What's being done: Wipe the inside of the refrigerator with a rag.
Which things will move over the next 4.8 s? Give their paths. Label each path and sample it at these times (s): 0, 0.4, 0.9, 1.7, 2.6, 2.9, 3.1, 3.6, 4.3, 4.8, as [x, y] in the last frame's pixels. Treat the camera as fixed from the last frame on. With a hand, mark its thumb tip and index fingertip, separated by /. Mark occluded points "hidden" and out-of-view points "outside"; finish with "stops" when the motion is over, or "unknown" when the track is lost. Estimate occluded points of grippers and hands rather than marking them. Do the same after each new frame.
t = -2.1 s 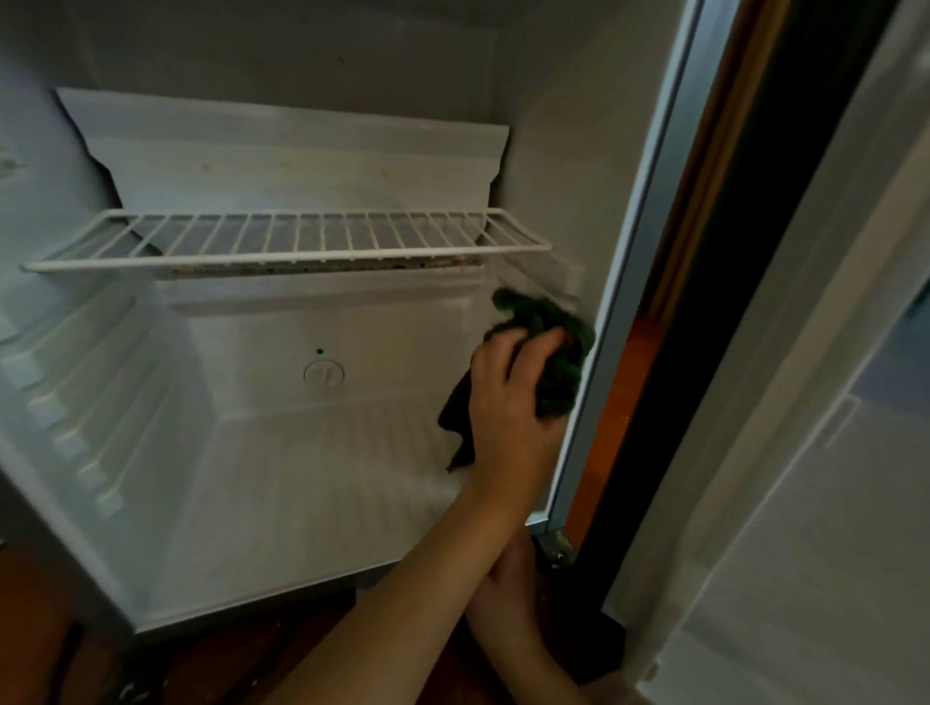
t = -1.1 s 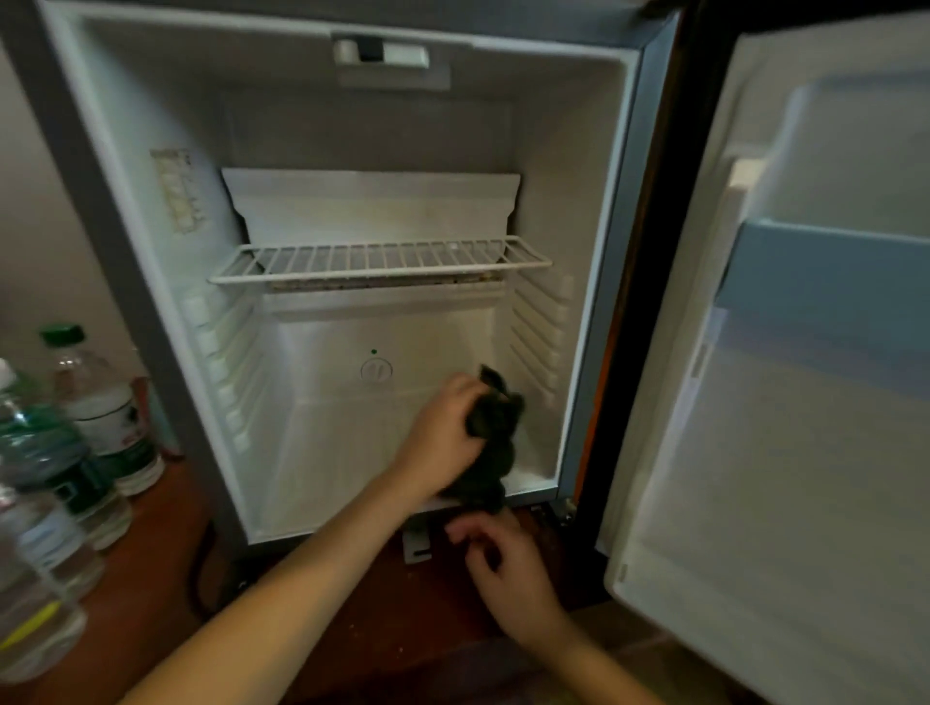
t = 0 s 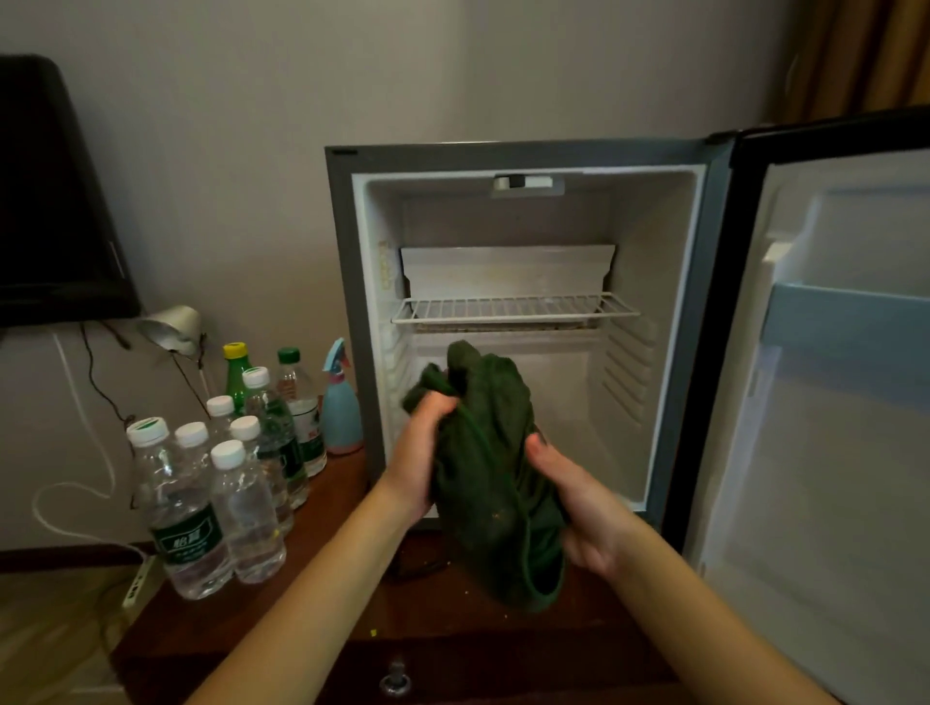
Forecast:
dark green rag: [490, 468] [567, 301] [433, 284] [511, 262] [486, 296] [497, 296] [562, 280] [528, 286] [576, 300] [569, 286]
left hand: [463, 398]/[486, 390] [449, 327]/[434, 297] [384, 354]/[389, 340] [445, 347]/[441, 305] [449, 329]/[458, 324] [445, 320]/[453, 318] [449, 321]/[456, 315] [491, 317]/[499, 297] stops
right hand: [512, 440]/[476, 424] [549, 320]/[565, 271] [421, 302]/[425, 293] [498, 262]/[512, 259] [480, 301]/[503, 313] [492, 307]/[508, 310] [539, 266]/[551, 268] [531, 308]/[535, 306] [559, 301]/[578, 299] [561, 288]/[579, 279]

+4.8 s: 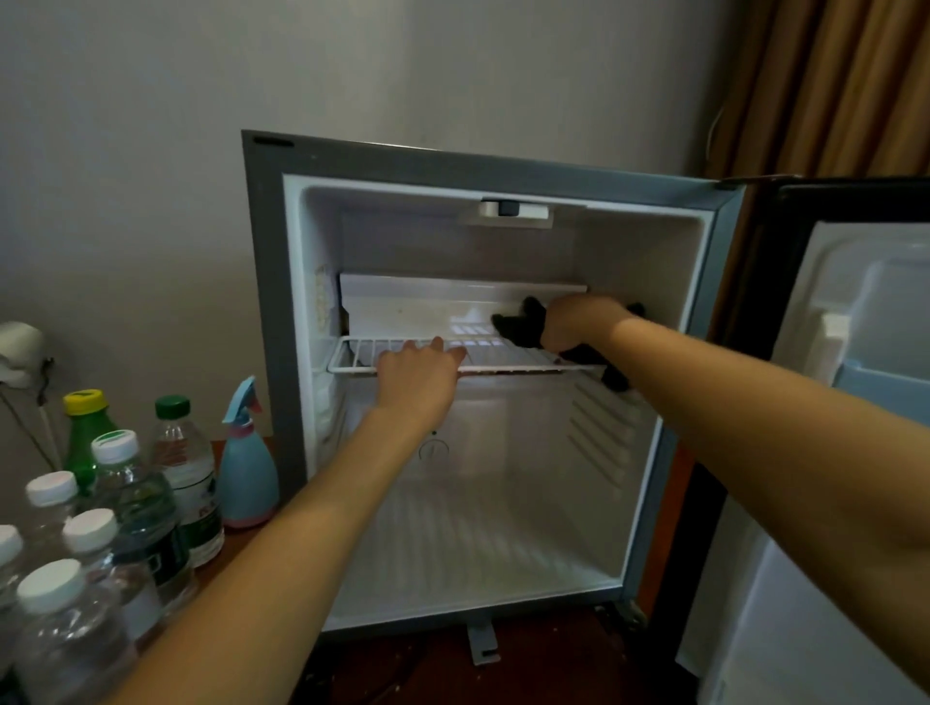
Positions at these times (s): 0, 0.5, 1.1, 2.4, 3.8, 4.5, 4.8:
dark green rag: [541, 330] [574, 379] [354, 277] [345, 271] [338, 294] [461, 382] [464, 377]
left hand: [451, 361]/[459, 342] [464, 369]/[456, 330] [269, 278]/[261, 246] [269, 297]/[265, 271] [270, 285]/[245, 266] [352, 398]/[354, 363] [433, 409]/[424, 388]
right hand: [534, 333]/[549, 322] [552, 364]/[553, 355] [347, 255]/[355, 239] [331, 278]/[328, 266] [312, 334]/[313, 310] [511, 321]/[453, 311] [503, 328]/[459, 320]

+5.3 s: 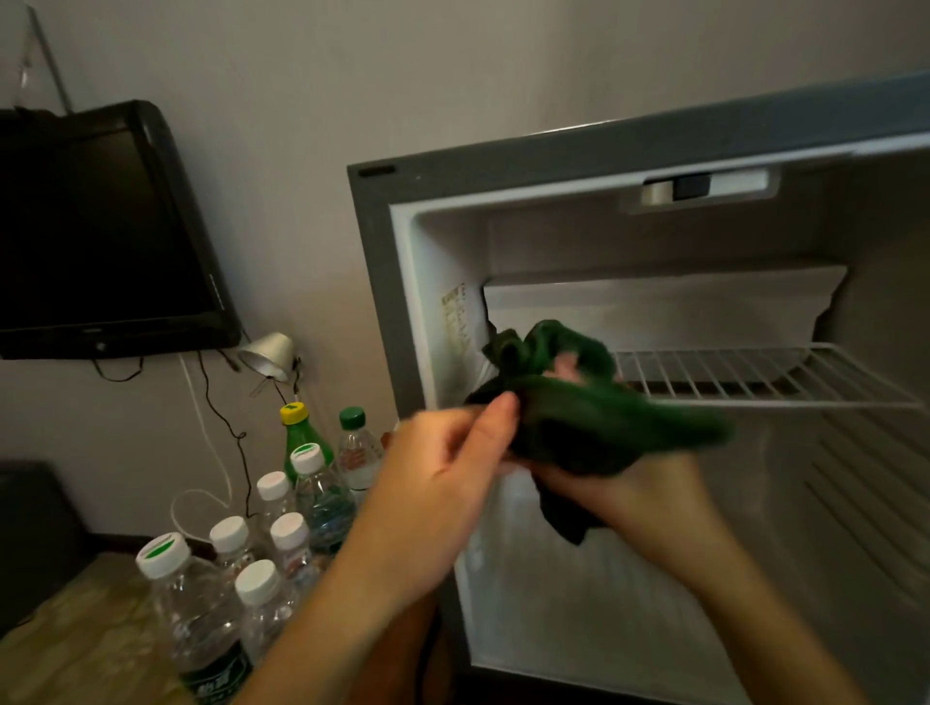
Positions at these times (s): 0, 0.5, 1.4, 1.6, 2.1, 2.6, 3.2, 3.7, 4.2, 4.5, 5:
dark green rag: [581, 419] [503, 280] [475, 362] [471, 327] [499, 267] [516, 384] [504, 265] [498, 403] [642, 316] [505, 316] [531, 304]
left hand: [523, 387]/[555, 437] [398, 286]/[396, 240] [392, 298]/[389, 250] [387, 292]/[407, 262] [389, 311]/[396, 251] [390, 296]/[399, 258] [377, 302]/[384, 256] [346, 277]/[385, 256] [456, 327]/[386, 262] [450, 335]/[391, 264] [449, 338]/[390, 265]
right hand: [514, 456]/[546, 391] [456, 294]/[475, 261] [416, 368]/[424, 325] [424, 329]/[435, 298] [450, 242]/[460, 249] [483, 383]/[474, 368] [485, 232]/[480, 237] [459, 410]/[459, 402] [612, 269]/[595, 261] [513, 329]/[475, 263] [508, 318]/[497, 249]

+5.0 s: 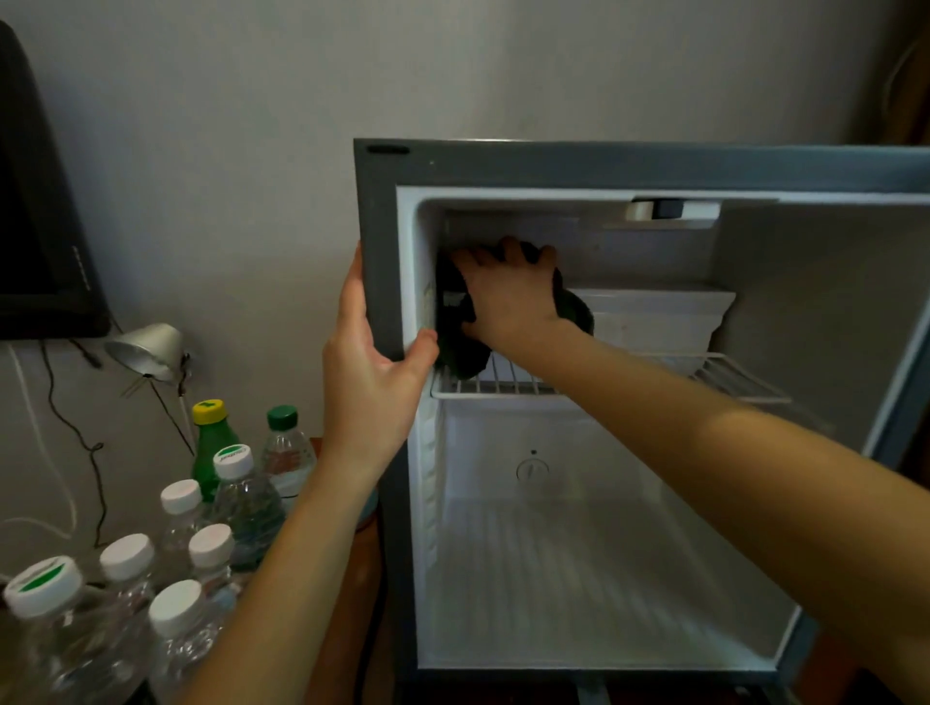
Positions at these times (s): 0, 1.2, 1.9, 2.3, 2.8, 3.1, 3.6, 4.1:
dark green rag: [487, 305] [530, 314] [687, 326] [515, 314] [711, 317] [703, 324] [696, 403] [653, 422]
left hand: [428, 329]/[369, 249] [430, 330]/[371, 250] [435, 331]/[376, 250] [431, 333]/[376, 254] [434, 334]/[381, 254] [433, 333]/[380, 254] [436, 325]/[301, 242] [681, 375]/[671, 367]
right hand: [464, 317]/[457, 249] [500, 315]/[496, 257] [643, 282]/[653, 261] [499, 298]/[463, 256] [671, 300]/[682, 281] [687, 306]/[681, 285] [663, 364]/[682, 298] [684, 367]/[655, 343]

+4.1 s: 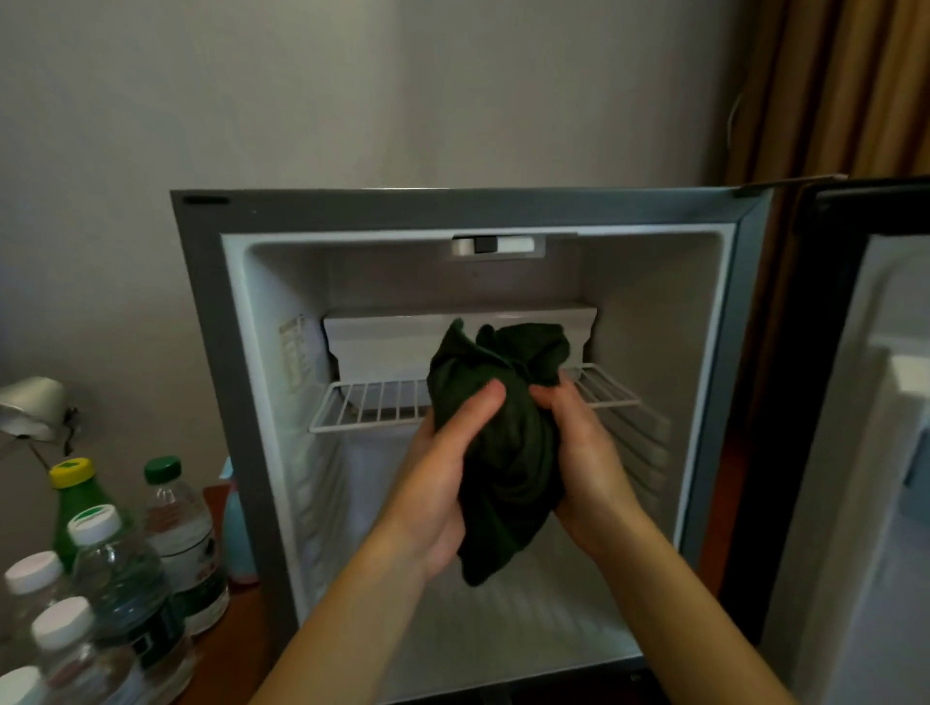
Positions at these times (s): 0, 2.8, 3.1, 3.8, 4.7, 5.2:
dark green rag: [501, 436] [622, 367] [646, 398] [554, 314] [624, 313] [649, 313]
left hand: [510, 392]/[518, 384] [644, 355]/[639, 359] [658, 381]/[664, 384] [526, 274]/[556, 274] [605, 276]/[605, 273] [632, 284]/[623, 280]

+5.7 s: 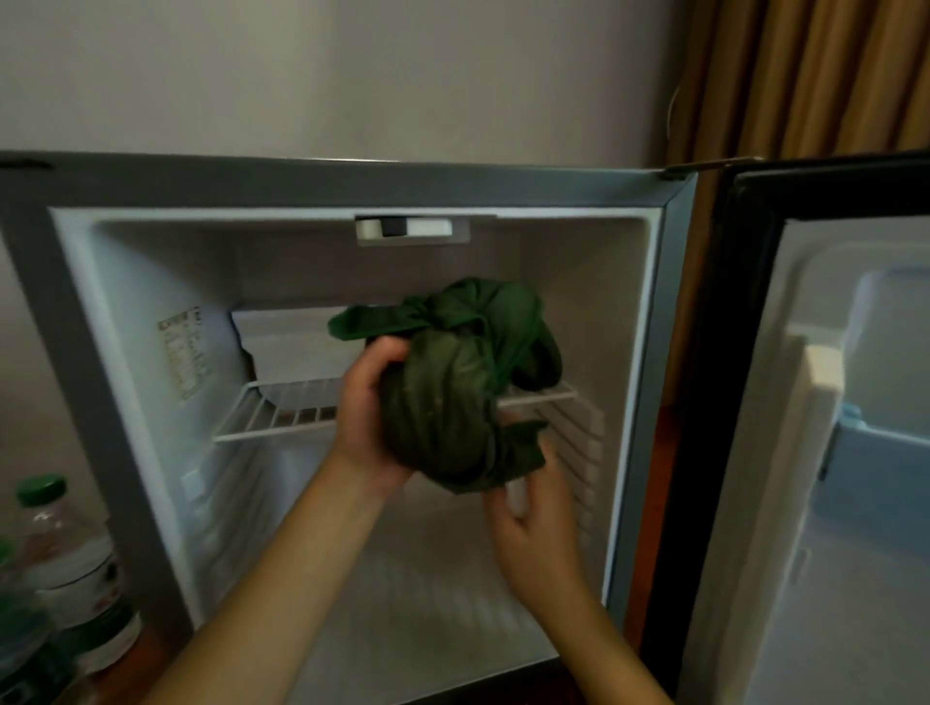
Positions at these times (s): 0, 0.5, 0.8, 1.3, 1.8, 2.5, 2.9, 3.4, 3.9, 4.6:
dark green rag: [458, 378] [348, 475] [358, 456] [449, 360] [378, 294] [344, 277] [484, 293] [449, 435] [474, 434] [534, 283]
left hand: [432, 353]/[458, 355] [291, 423]/[337, 406] [306, 402]/[329, 386] [330, 318]/[373, 352] [387, 423]/[365, 380] [366, 428]/[355, 400] [372, 417]/[358, 387] [320, 355]/[349, 339] [424, 372]/[449, 368] [527, 336]/[530, 286]
right hand: [483, 461]/[475, 423] [432, 425]/[432, 400] [333, 424]/[368, 346] [442, 354]/[463, 301] [352, 279]/[353, 257] [335, 276]/[322, 248] [481, 289]/[494, 267] [462, 432]/[447, 432] [484, 415]/[452, 414] [482, 383]/[523, 330]

